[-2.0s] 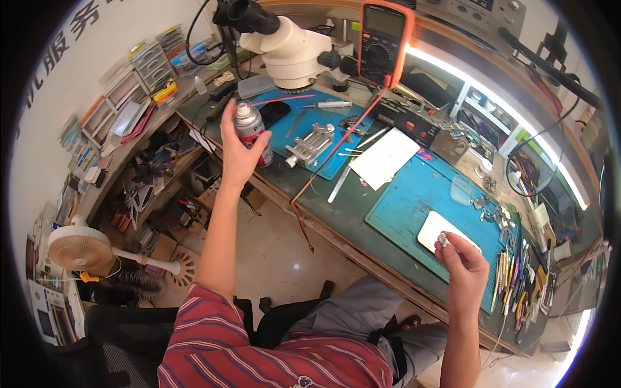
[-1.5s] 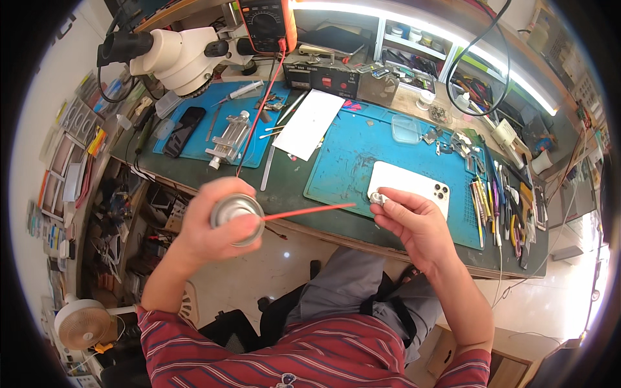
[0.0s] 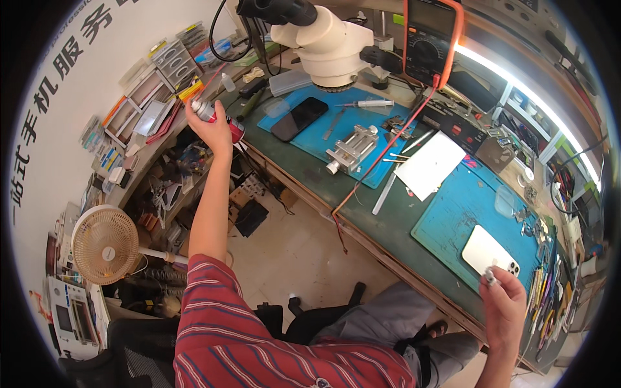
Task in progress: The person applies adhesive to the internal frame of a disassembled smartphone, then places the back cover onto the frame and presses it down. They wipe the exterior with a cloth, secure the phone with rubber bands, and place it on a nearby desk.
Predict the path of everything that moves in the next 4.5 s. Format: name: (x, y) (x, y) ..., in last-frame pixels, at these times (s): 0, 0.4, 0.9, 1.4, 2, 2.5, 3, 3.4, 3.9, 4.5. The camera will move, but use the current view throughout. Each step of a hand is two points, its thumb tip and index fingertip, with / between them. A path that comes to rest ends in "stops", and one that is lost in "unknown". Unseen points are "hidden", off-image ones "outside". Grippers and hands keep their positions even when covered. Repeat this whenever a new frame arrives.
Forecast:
red aerosol spray can: (219, 121) (218, 94) hidden hidden hidden hidden hidden hidden hidden hidden
small white wiping cloth: (490, 278) (513, 287) (481, 231) (484, 234) (488, 236) (463, 244) (457, 254) (495, 295) (515, 302) (502, 296)
left hand: (218, 100)/(188, 101) (226, 85)/(206, 78) (357, 191)/(362, 168) (458, 308)/(466, 268) (458, 304)/(468, 267) (448, 234)/(473, 201) (454, 241)/(490, 224) (452, 238)/(487, 229) (460, 243)/(492, 233) (454, 241)/(490, 233)
right hand: (493, 284)/(492, 270) (511, 293)/(513, 282) (489, 244)/(486, 232) (492, 258)/(490, 237) (490, 263)/(489, 238) (476, 274)/(469, 250) (465, 286)/(461, 263) (494, 319)/(495, 295) (511, 321)/(514, 302) (503, 313)/(507, 294)

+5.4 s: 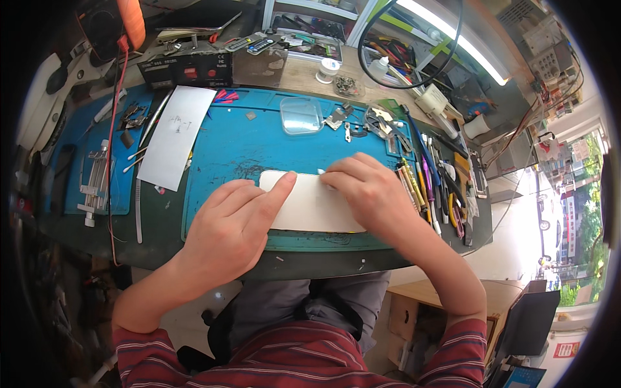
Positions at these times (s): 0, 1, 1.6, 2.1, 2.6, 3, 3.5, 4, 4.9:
small white wiping cloth: (322, 174) (279, 163) (286, 163) (378, 167) (355, 237) (344, 225) (373, 202) (366, 163) (352, 234)
white-backed smartphone: (312, 203) (312, 203) (312, 203) (312, 203) (312, 203) (324, 200) (317, 201) (327, 249) (303, 185)
left hand: (250, 220)/(288, 177) (218, 188)/(227, 135) (228, 198)/(249, 146) (235, 206)/(274, 166) (237, 202)/(275, 165) (313, 222)/(328, 164) (329, 207)/(321, 180) (340, 252)/(332, 198) (300, 169)/(292, 151)
right hand: (341, 192)/(328, 178) (296, 192)/(284, 176) (308, 190)/(290, 171) (396, 185)/(383, 173) (386, 256)/(375, 242) (379, 246)/(371, 234) (404, 229)/(409, 219) (408, 221)/(423, 206) (376, 266)/(386, 261)

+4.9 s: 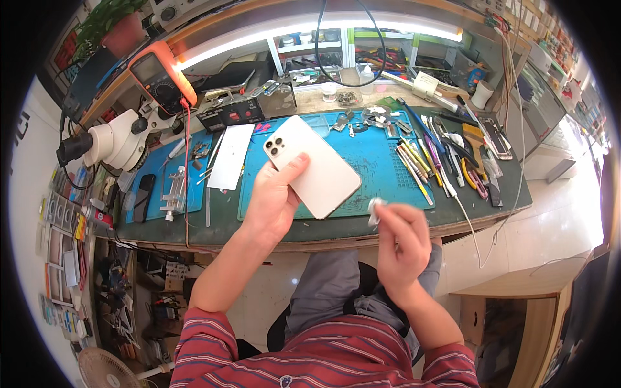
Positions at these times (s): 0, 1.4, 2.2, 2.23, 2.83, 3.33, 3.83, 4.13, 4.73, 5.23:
small white wiping cloth: (375, 211) (362, 176) (341, 236) (346, 235) (380, 156) (371, 160) stops
white-backed smartphone: (312, 167) (333, 206) (318, 205) (325, 200) (292, 158) (354, 217) (326, 263) (284, 278) (343, 290) (312, 288)
left hand: (303, 153)/(303, 147) (312, 213)/(321, 194) (327, 203)/(334, 189) (328, 199)/(335, 186) (289, 162)/(288, 148) (337, 211)/(359, 205) (326, 266)/(332, 255) (282, 285)/(282, 269) (343, 288)/(347, 272) (309, 273)/(314, 256)
right hand: (381, 221)/(376, 207) (376, 178)/(363, 168) (361, 250)/(357, 239) (362, 252)/(357, 241) (393, 187)/(389, 168) (377, 228)/(362, 212) (353, 287)/(345, 273) (410, 274)/(402, 254) (365, 256)/(359, 252) (389, 197)/(375, 198)

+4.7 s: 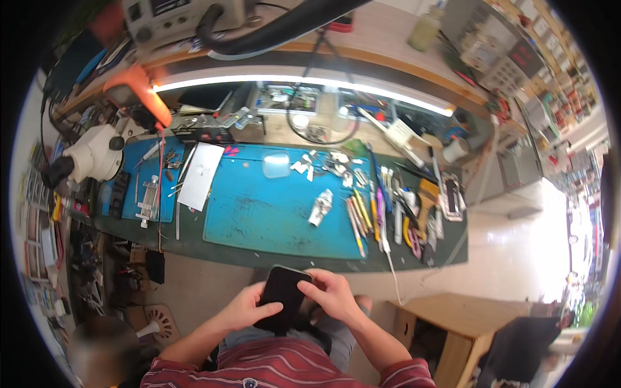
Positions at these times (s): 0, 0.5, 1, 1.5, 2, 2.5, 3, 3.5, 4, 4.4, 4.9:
white-backed smartphone: (282, 300) (255, 301) (224, 296) (220, 301) (217, 300) (219, 300) (215, 300) (222, 300) (234, 296) (269, 316) (285, 318)
yellow rubber band: hidden hidden hidden hidden hidden hidden hidden hidden (302, 193) (275, 313) (318, 350)
left hand: (280, 305)/(286, 290) (255, 297)/(261, 283) (222, 302)/(220, 292) (218, 307)/(218, 295) (214, 302)/(216, 295) (216, 303)/(217, 294) (213, 301)/(215, 293) (221, 303)/(222, 290) (231, 290)/(236, 273) (268, 318)/(277, 296) (288, 316)/(298, 294)
right hand: (300, 284)/(298, 277) (325, 250)/(315, 244) (281, 159)/(273, 127) (332, 47)/(353, 39) (338, 9)/(354, 5) (343, 6)/(354, 4) (349, 5)/(345, 2) (291, 205)/(292, 201) (308, 194)/(310, 192) (283, 319)/(284, 315) outside

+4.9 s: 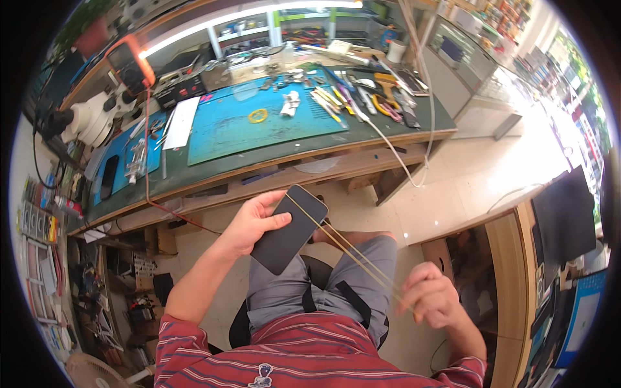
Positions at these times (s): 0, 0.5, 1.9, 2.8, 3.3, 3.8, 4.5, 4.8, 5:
white-backed smartphone: (289, 229) (318, 234) (293, 252) (295, 250) (292, 261) (253, 235) (260, 198) (276, 211) (280, 224)
yellow rubber band: (340, 242) (354, 229) (324, 256) (282, 233) (265, 275) (245, 267) (251, 235) (254, 240) (257, 252)
yellow rubber band: hidden hidden hidden hidden hidden (270, 105) (279, 104) (272, 186) (279, 202)
left hand: (290, 219)/(295, 196) (313, 229)/(312, 197) (303, 268)/(319, 258) (288, 248)/(280, 226) (279, 272)/(283, 257) (245, 246)/(247, 226) (249, 206)/(251, 186) (269, 215)/(266, 176) (275, 227)/(276, 200)
right hand: (415, 305)/(411, 317) (403, 285)/(379, 257) (333, 233)/(315, 245) (305, 258)/(304, 245) (286, 227)/(288, 217) (272, 102)/(277, 101) (275, 93)/(280, 95) (274, 182)/(280, 182) (290, 196)/(295, 191)

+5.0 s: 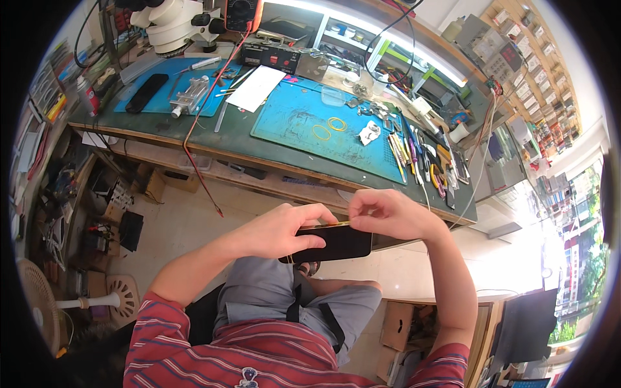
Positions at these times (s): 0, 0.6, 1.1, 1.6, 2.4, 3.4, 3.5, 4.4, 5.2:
white-backed smartphone: (326, 242) (311, 222) (306, 247) (307, 231) (297, 252) (274, 229) (274, 236) (285, 248) (268, 237)
yellow rubber band: (290, 258) (280, 248) hidden hidden hidden (273, 262) (275, 269) (263, 276) (256, 263)
yellow rubber band: (340, 224) (326, 257) (332, 271) (297, 260) (309, 267) (275, 224) (274, 232) (287, 258) (270, 246)
yellow rubber band: (321, 132) (321, 132) (321, 132) (321, 132) (321, 132) (321, 132) (321, 132) (296, 218) (300, 241)
left hand: (321, 243)/(332, 218) (303, 213)/(312, 202) (293, 253)/(303, 241) (295, 234)/(296, 218) (296, 262)/(305, 261) (267, 230)/(270, 213) (267, 235)/(271, 217) (290, 242)/(291, 211) (266, 234)/(266, 213)
right hand: (355, 224)/(357, 221) (364, 338)/(353, 330) (385, 282)/(338, 247) (303, 304)/(293, 305) (320, 252)/(309, 247) (337, 163)/(339, 160) (325, 143)/(329, 142) (313, 220)/(311, 219) (386, 270)/(347, 247)

